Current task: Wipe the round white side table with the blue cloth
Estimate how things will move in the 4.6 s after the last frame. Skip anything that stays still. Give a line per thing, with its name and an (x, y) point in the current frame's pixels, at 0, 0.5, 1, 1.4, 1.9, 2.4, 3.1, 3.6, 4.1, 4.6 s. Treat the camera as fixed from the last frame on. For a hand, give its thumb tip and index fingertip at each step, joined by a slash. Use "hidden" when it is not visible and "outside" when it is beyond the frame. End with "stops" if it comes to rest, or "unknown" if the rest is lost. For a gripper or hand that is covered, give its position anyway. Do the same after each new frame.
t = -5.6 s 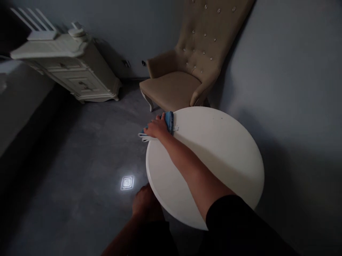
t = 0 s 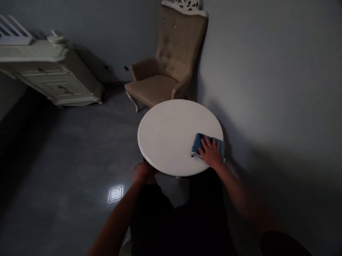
blue cloth: (206, 147) (189, 156) (175, 165) (211, 148) (209, 117) (187, 127) (145, 147) (194, 166) (214, 134) (198, 108)
right hand: (198, 149)/(200, 140) (179, 159)/(182, 147) (166, 173)/(166, 158) (208, 149)/(210, 141) (207, 113)/(211, 110) unknown

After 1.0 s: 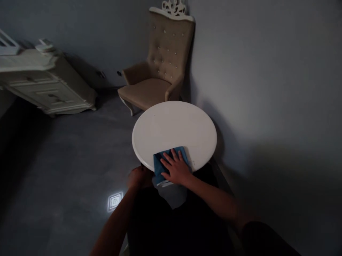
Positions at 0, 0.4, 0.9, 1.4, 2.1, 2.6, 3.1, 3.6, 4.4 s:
blue cloth: (170, 165) (206, 147) (202, 116) (181, 128) (140, 150) (190, 165) (207, 133) (191, 108) (137, 130)
left hand: (147, 167)/(146, 172) (147, 166)/(145, 174) (143, 165)/(143, 169) (141, 164)/(143, 162) (137, 170)/(137, 174) (135, 172)/(137, 177) (139, 169)/(139, 176) (140, 164)/(142, 168) (136, 168)/(139, 172)
right hand: (162, 174)/(161, 159) (203, 148)/(204, 139) (200, 113)/(204, 109) unknown

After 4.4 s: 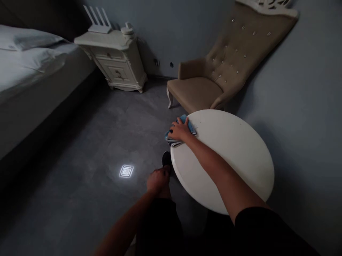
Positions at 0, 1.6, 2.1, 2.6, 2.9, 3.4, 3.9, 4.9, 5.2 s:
blue cloth: (181, 131) hidden (212, 114) (177, 142) (191, 189) (256, 183) (228, 172) (178, 153) (214, 199)
left hand: (167, 170)/(167, 175) (170, 170)/(170, 173) (167, 170)/(171, 168) (165, 171)/(165, 176) (165, 174)/(163, 179) (170, 173)/(167, 179) (172, 170)/(170, 174) (162, 172)/(162, 177) (165, 174)/(164, 179)

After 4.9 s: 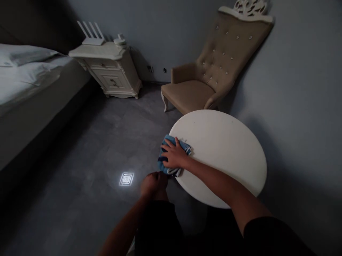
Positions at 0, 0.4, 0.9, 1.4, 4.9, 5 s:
blue cloth: (174, 154) (211, 196) (252, 166) (237, 124) (234, 151) (250, 153)
left hand: (160, 174)/(160, 180) (163, 176)/(162, 181) (168, 174)/(166, 180) (167, 170)/(168, 172) unknown
right hand: (163, 162)/(161, 157) (202, 204)/(196, 186) (255, 164)/(262, 156) (238, 119)/(241, 122) (226, 144)/(230, 138) (243, 145)/(248, 141)

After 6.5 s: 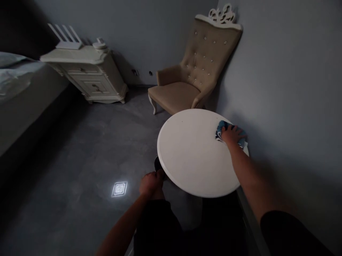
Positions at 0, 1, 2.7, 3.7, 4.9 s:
blue cloth: (228, 133) (229, 127) (238, 158) (167, 133) (234, 173)
right hand: (223, 127)/(230, 125) (225, 121)/(230, 118) (232, 161)/(240, 152) (156, 133)/(157, 130) (230, 169)/(234, 161)

